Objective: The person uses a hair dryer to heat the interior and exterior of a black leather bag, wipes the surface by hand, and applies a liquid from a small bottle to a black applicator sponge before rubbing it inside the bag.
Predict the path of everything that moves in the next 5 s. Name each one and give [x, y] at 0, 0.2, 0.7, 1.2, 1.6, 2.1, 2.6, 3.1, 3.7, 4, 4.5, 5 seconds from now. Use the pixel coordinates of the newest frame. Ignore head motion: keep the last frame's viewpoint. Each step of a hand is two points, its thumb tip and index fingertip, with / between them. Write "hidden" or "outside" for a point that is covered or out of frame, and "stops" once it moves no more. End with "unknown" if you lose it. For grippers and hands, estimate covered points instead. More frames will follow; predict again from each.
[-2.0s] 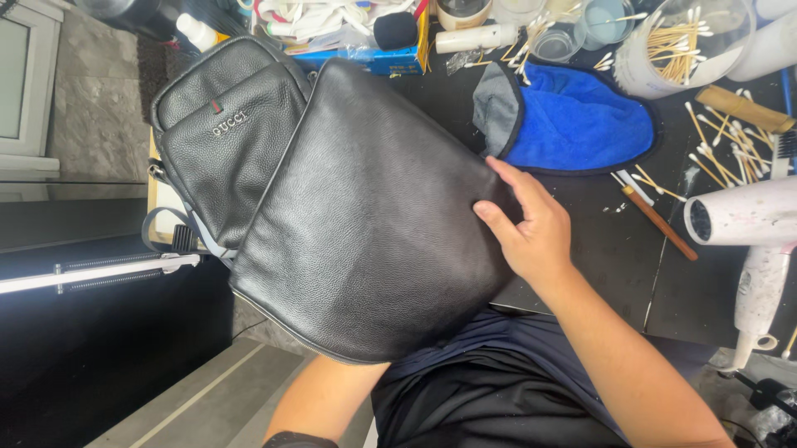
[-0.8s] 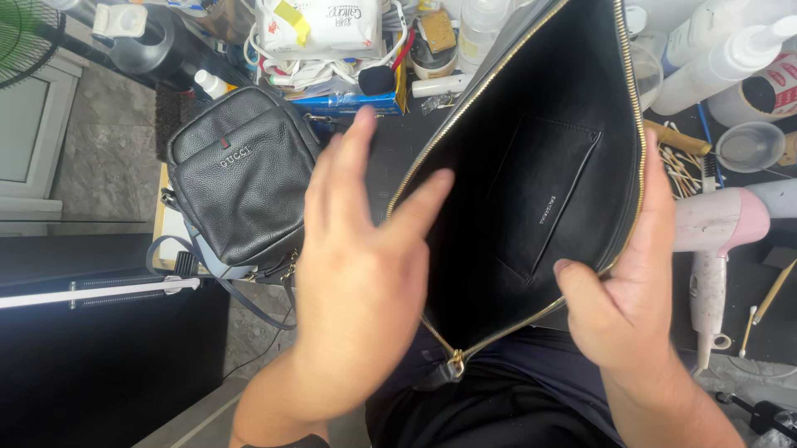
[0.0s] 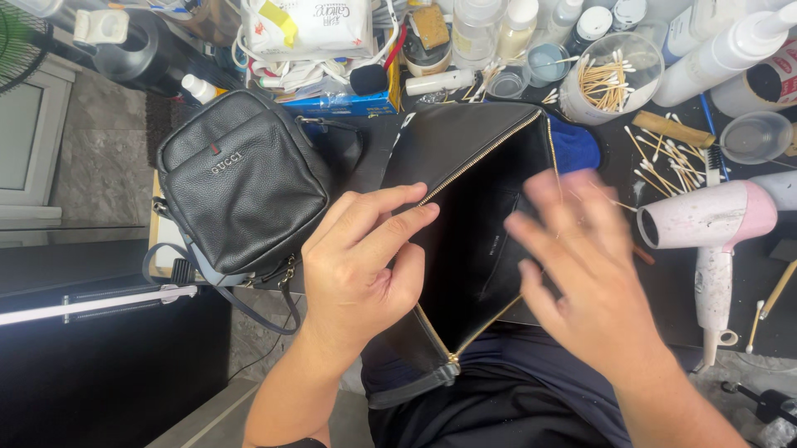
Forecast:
black leather zip clutch bag: [463, 230] [465, 190] [449, 194] [469, 218] [454, 239] [435, 158] [484, 215] [451, 265] [427, 218] [436, 208] stops
black applicator sponge: [785, 249] [785, 249] [785, 249] [785, 249] [785, 249] [785, 249] [785, 249] [785, 249] [785, 249] [785, 249] outside [687, 314]
left hand: [401, 235]/[430, 204] [430, 240]/[456, 214] [512, 267]/[530, 252] [425, 242]/[439, 240] [384, 325]/[338, 308] [418, 326]/[346, 220] [338, 240]/[331, 193] [368, 273]/[363, 236] [402, 253]/[363, 213] [499, 264]/[478, 213] [542, 304]/[551, 281] [615, 322]/[628, 281]
right hand: [522, 268]/[512, 218] [464, 272]/[451, 244] [460, 230]/[444, 206] [522, 264]/[572, 210] [555, 226]/[550, 173] [446, 258]/[440, 251] [514, 318]/[521, 319] [489, 290]/[503, 295] [546, 254]/[552, 250] [794, 284]/outside [774, 262]/outside [657, 334]/[714, 327]

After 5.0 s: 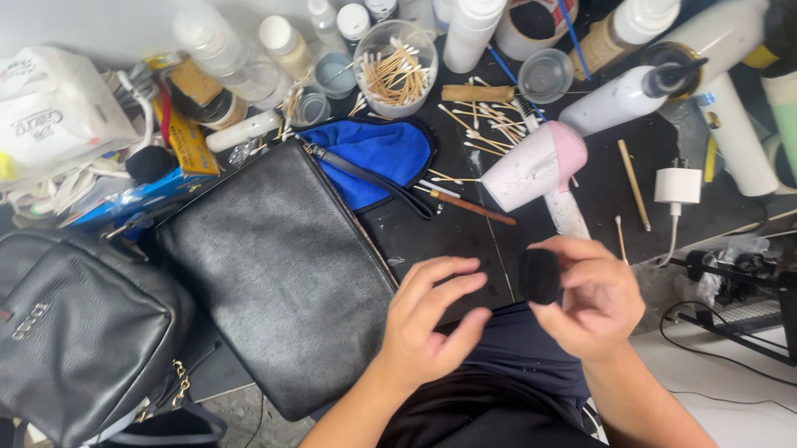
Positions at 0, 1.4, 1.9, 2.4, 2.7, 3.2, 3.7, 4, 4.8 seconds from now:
black applicator sponge: [539, 275] [469, 272] [447, 259] [446, 255] [442, 259] [397, 279] [387, 258] [381, 255] [387, 252]
pink and white hair dryer: [542, 174] [542, 174] [549, 183] [674, 165] [657, 140] stops
white squeeze bottle with black nozzle: [616, 100] [616, 100] [616, 100] [616, 100] [616, 100] [612, 95] [481, 217] [476, 199] [456, 209]
left hand: [486, 311]/[475, 273] [480, 301]/[456, 241] [455, 276]/[443, 246] [454, 275]/[442, 241] [450, 273]/[438, 241] [417, 300]/[400, 259] [416, 269]/[380, 227] [414, 262]/[373, 228] [418, 260]/[380, 227]
right hand: [531, 298]/[566, 274] [478, 290]/[472, 256] [562, 235]/[591, 205] [653, 226]/[688, 214] [664, 192]/[740, 174] [585, 119]/[659, 78] [501, 217]/[487, 189] [505, 186]/[472, 174] [488, 191]/[454, 190]

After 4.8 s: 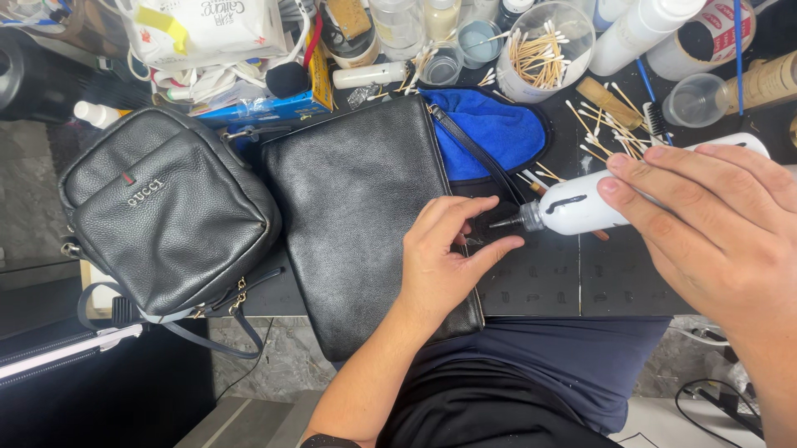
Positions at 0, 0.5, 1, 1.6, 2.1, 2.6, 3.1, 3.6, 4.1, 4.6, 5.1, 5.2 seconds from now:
black leather zip clutch bag: [361, 221] [361, 221] [361, 221] [361, 221] [361, 221] [361, 221] [361, 221] [361, 221] [364, 219] [361, 242] [356, 259] [348, 254]
black applicator sponge: [493, 224] [496, 221] [493, 218] [493, 218] [492, 218] [499, 225] [526, 223] [542, 249] [562, 238] [466, 240] [448, 241] [454, 242]
white squeeze bottle with black nozzle: [629, 192] [628, 194] [645, 184] [658, 188] [646, 179] [659, 167] [675, 169] [658, 176] stops
left hand: [518, 243]/[494, 198] [516, 240]/[476, 184] [514, 238]/[461, 191] [513, 237]/[457, 187] [510, 239]/[451, 187] [517, 246]/[470, 194] [540, 246]/[497, 188] [560, 277]/[518, 207] [466, 224]/[413, 174] [398, 263]/[400, 223] [292, 290]/[297, 265] [271, 295]/[277, 279]
right hand: [639, 191]/[609, 178] [638, 193]/[606, 177] [645, 184]/[620, 170] [660, 188]/[634, 171] [629, 204]/[652, 160] [619, 186]/[682, 145] [628, 188]/[703, 143] [543, 275]/[550, 238] [556, 250]/[558, 230] [462, 243]/[465, 225] [438, 248]/[437, 234] [446, 245]/[445, 231]

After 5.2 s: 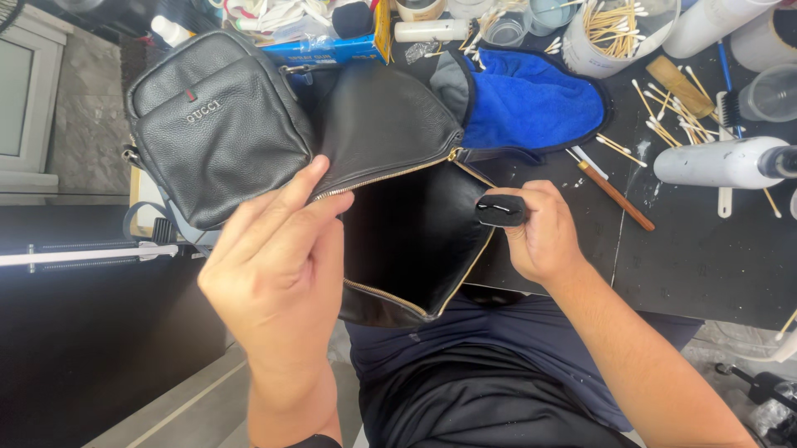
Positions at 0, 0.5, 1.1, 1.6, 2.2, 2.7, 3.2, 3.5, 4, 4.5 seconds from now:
black leather zip clutch bag: [398, 199] [429, 190] [442, 183] [439, 181] [430, 181] stops
black applicator sponge: [501, 210] [509, 157] hidden hidden hidden hidden hidden hidden hidden hidden
left hand: [331, 210]/[343, 191] [447, 222]/[459, 199] [466, 211]/[479, 188] [462, 212]/[478, 190] [474, 214]/[486, 189] [477, 217]/[489, 190] [472, 218]/[486, 197] [470, 214]/[483, 192] [463, 198]/[471, 181] [445, 187]/[450, 169]
right hand: [492, 212]/[493, 199] [498, 165]/[507, 144] [470, 226]/[482, 211] [494, 159]/[505, 155] [483, 207]/[489, 200] [474, 281]/[462, 266] [479, 263]/[485, 255] [476, 290]/[479, 279] [500, 138]/[504, 134] [477, 187]/[489, 179]

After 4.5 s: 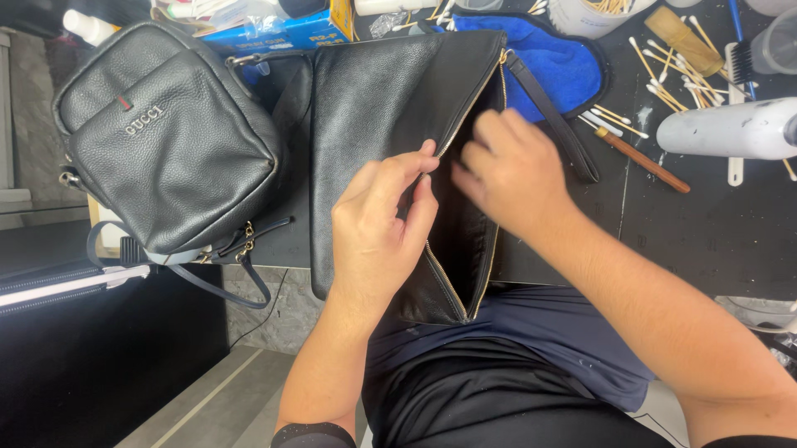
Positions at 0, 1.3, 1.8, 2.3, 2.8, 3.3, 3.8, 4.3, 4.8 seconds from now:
black leather zip clutch bag: [407, 174] [406, 168] [404, 166] [404, 164] [403, 173] [395, 178] [395, 182] [393, 229] [374, 240]
black applicator sponge: hidden hidden hidden hidden hidden hidden hidden [487, 228] [457, 254]
left hand: [425, 179]/[427, 160] [433, 171]/[438, 151] [433, 170]/[442, 151] [442, 177]/[443, 138] [440, 184]/[446, 154] [446, 191]/[453, 161] [447, 197]/[453, 175] [347, 232]/[355, 224] [289, 255]/[307, 200]
right hand: [460, 174]/[472, 163] [450, 170]/[446, 148] [478, 132]/[475, 112] [474, 124]/[483, 124] [465, 215]/[473, 203] [464, 267]/[475, 257] [461, 286]/[460, 275] [491, 239]/[511, 214] [464, 271]/[485, 244]

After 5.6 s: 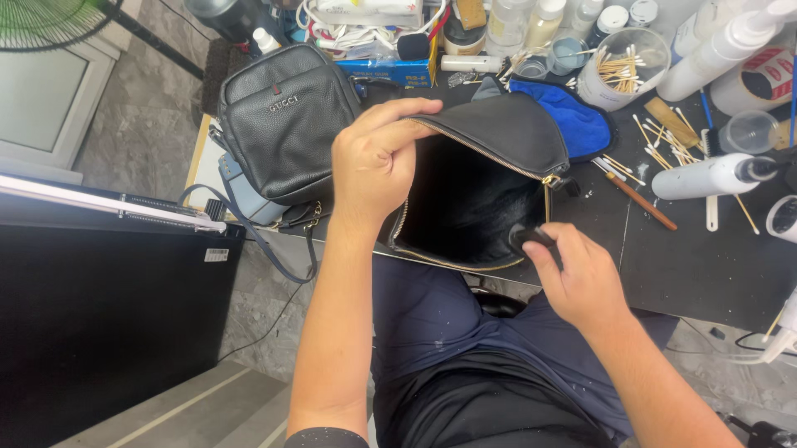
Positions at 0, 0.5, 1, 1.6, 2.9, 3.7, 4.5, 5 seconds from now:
black leather zip clutch bag: [476, 183] [502, 162] [498, 139] [499, 131] [505, 116] [477, 124] [467, 128] [455, 134]
black applicator sponge: [528, 239] [536, 221] [553, 201] [597, 204] [484, 77] [474, 85] [472, 88] [463, 89]
white squeeze bottle with black nozzle: [710, 177] [710, 177] [710, 177] [710, 177] [710, 177] [697, 84] [624, 36] [603, 37]
left hand: [407, 134]/[435, 122] [444, 113]/[459, 100] [437, 71]/[452, 58] [440, 76]/[455, 60] [476, 88]/[473, 66] [458, 104]/[456, 78] [455, 104]/[452, 84] [447, 105]/[444, 86]
right hand: [528, 246]/[541, 235] [536, 228]/[548, 213] [563, 204]/[569, 193] [584, 218]/[593, 204] [783, 202]/[682, 188] [744, 104]/[711, 77] [662, 44]/[654, 20] [638, 42]/[629, 25]

